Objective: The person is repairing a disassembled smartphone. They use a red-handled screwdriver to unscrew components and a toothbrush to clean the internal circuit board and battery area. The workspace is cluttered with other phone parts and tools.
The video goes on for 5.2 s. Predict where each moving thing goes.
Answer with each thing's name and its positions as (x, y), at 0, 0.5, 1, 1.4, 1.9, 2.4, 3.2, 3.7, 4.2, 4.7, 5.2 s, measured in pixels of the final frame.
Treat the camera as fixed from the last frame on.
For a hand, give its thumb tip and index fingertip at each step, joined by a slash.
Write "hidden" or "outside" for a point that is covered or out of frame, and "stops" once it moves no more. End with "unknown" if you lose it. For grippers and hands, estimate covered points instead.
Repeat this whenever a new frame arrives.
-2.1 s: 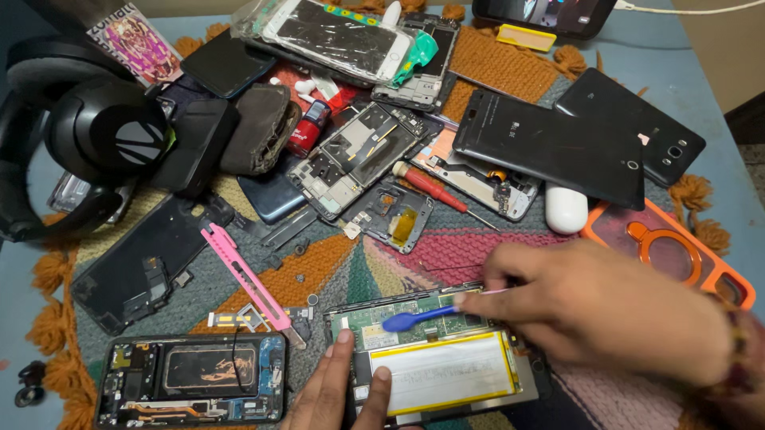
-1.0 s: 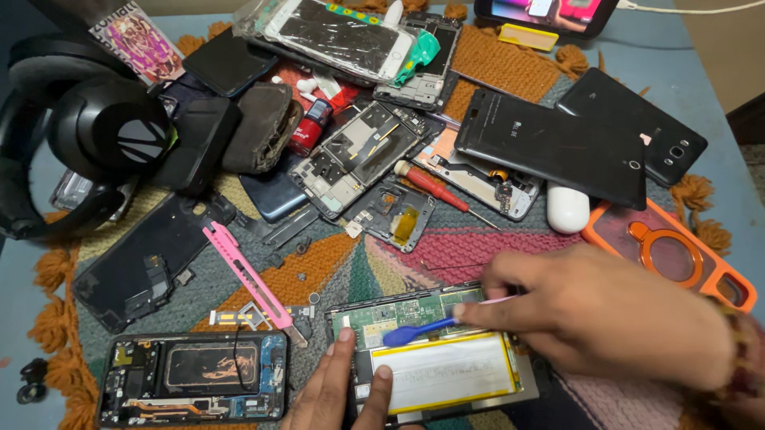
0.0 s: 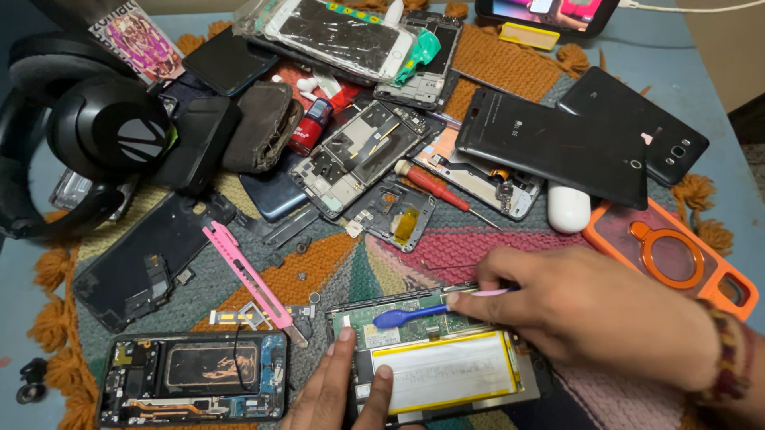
blue and pink toothbrush: (488, 295) (485, 296) (480, 308) (468, 313) (489, 215) stops
silver battery with yellow edges: (445, 373) (445, 373) (445, 373) (445, 373) (445, 373) (445, 373) (445, 373) (445, 373) (444, 373) (440, 358) (451, 274)
left hand: (417, 416)/(386, 366) (418, 418)/(384, 366) (417, 419)/(383, 367) (419, 420)/(383, 369) (415, 412)/(382, 367) (420, 425)/(377, 362) (421, 426)/(377, 365) (417, 419)/(380, 367) (420, 419)/(366, 358) (417, 421)/(351, 351) (417, 418)/(357, 349)
right hand: (516, 326)/(458, 310) (553, 311)/(490, 296) (547, 319)/(479, 307) (538, 320)/(478, 307) (506, 230)/(492, 201) (460, 347)/(424, 321) (456, 355)/(431, 333) (482, 367)/(467, 329) (495, 421)/(476, 339) (498, 384)/(485, 348) (499, 272)/(493, 238)

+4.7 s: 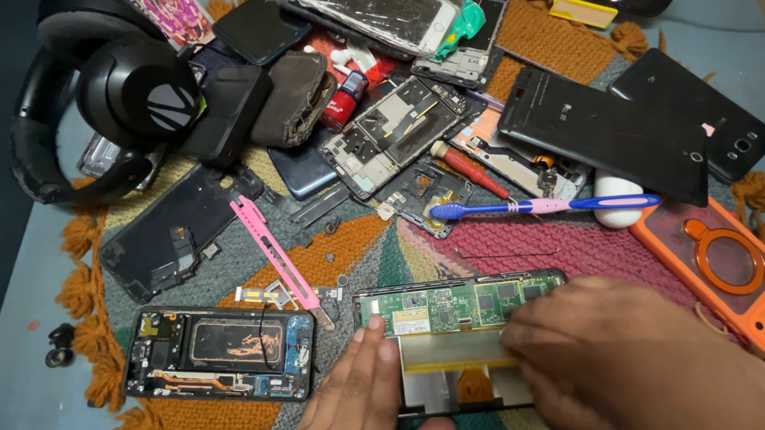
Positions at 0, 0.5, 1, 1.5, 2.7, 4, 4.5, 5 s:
blue and pink toothbrush: (544, 207) (544, 207) (544, 207) (544, 207) (544, 207) (517, 156) (421, 174) (415, 47)
silver battery with yellow edges: (469, 351) (487, 267) (487, 269) (488, 271) (478, 271) (477, 278) stops
red-handled screwdriver: (479, 174) (479, 174) (479, 174) (479, 174) (479, 174) (457, 166) (431, 215) (417, 95)
left hand: (446, 414)/(382, 340) (446, 411)/(386, 338) (444, 410)/(384, 339) (429, 420)/(349, 335) (423, 413)/(382, 351) (432, 420)/(405, 368) stops
right hand: (531, 383)/(517, 345) (542, 269)/(537, 232) (541, 280)/(543, 241) (518, 419)/(486, 367) (508, 328)/(497, 250) (471, 215)/(469, 178) (433, 259)/(384, 155) (424, 73)/(422, 11)

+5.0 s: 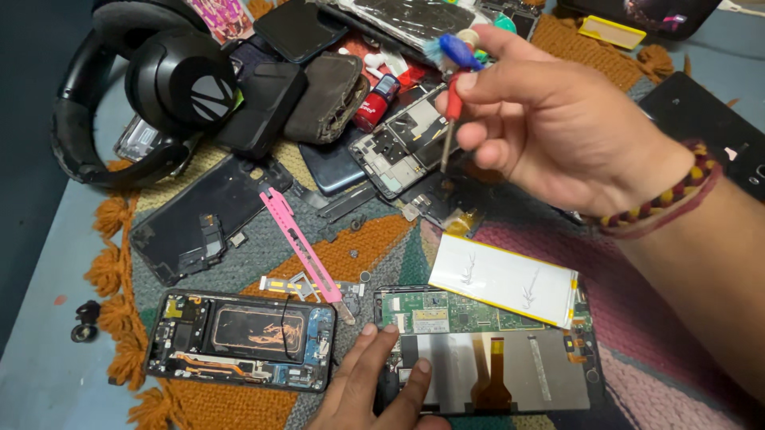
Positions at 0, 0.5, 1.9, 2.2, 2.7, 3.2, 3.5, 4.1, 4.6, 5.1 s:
blue and pink toothbrush: (464, 54) hidden (585, 255) stops
red-handled screwdriver: (455, 102) (496, 17) (568, 208) (462, 220) (408, 276) (405, 278) (395, 275) hidden hidden (391, 293)
right hand: (473, 79)/(470, 21) outside/(525, 4) (585, 219)/(566, 218) (474, 257)/(453, 254) (400, 309)/(389, 288) (398, 309)/(390, 292) (387, 311)/(388, 275) (399, 350)/(376, 299) (440, 339)/(399, 302) (417, 319)/(391, 282)

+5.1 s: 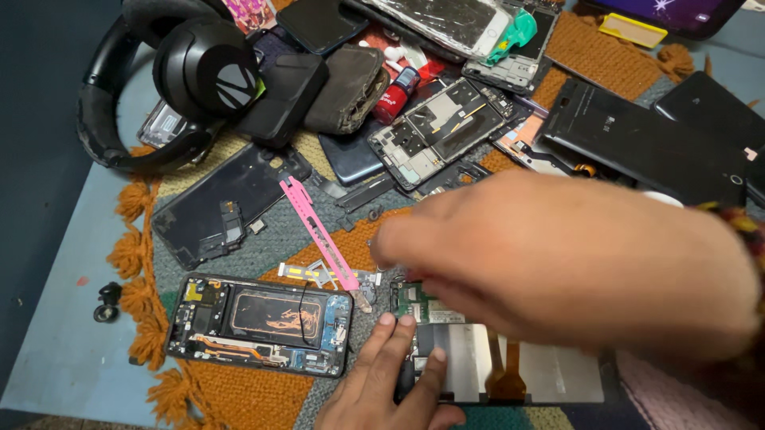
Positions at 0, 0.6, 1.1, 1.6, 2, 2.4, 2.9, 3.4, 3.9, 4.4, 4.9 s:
silver battery with yellow edges: (522, 277) (522, 277) (522, 277) (522, 277) (520, 271) (520, 274) (511, 355) (517, 360) stops
red-handled screwdriver: (416, 275) (470, 242) (493, 249) (515, 256) (545, 270) (573, 284) (611, 303) (648, 322) (663, 300) (655, 284) (662, 288)
right hand: (441, 300)/(416, 264) (491, 261)/(496, 237) (498, 289)/(435, 252) (536, 280)/(515, 246) (555, 322)/(529, 242) (554, 324)/(533, 232) (589, 400)/(579, 375) (686, 346)/(630, 302) (696, 318)/(699, 310) (680, 304)/(679, 292) (681, 305)/(682, 290)

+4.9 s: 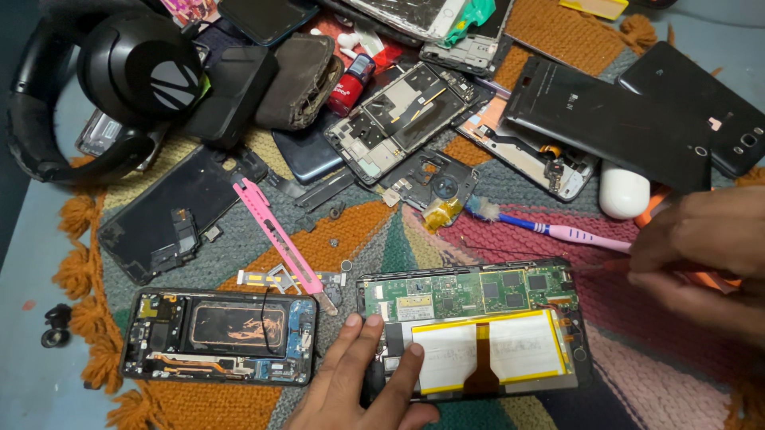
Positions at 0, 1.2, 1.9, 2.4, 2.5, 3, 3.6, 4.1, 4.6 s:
red-handled screwdriver: (626, 268) hidden (596, 264) (588, 263) hidden hidden hidden hidden (593, 274)
right hand: (645, 283)/(644, 269) (602, 280)/(600, 260) (611, 278)/(602, 261) (612, 286)/(601, 245) (618, 290)/(593, 257) (611, 280)/(594, 259) (610, 293)/(576, 253) (631, 293)/(598, 266) (637, 295)/(603, 265)

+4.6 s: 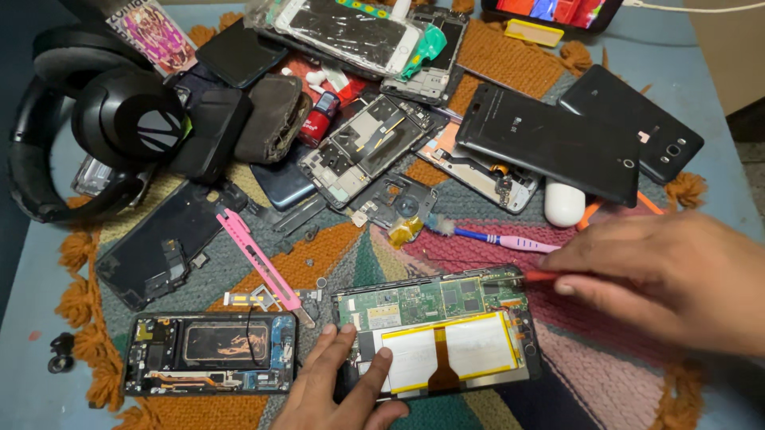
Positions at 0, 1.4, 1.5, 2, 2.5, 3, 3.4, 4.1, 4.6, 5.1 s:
red-handled screwdriver: (538, 276) hidden hidden (557, 331) (556, 315) (554, 297) (560, 299) (560, 288) (602, 286) (606, 334)
right hand: (574, 292)/(547, 267) (471, 300)/(417, 258) (508, 287)/(452, 241) (557, 372)/(537, 318) (541, 379)/(522, 330) (534, 328)/(525, 281) (541, 320)/(531, 270) (538, 305)/(530, 281) (570, 297)/(534, 280) (570, 344)/(538, 297)

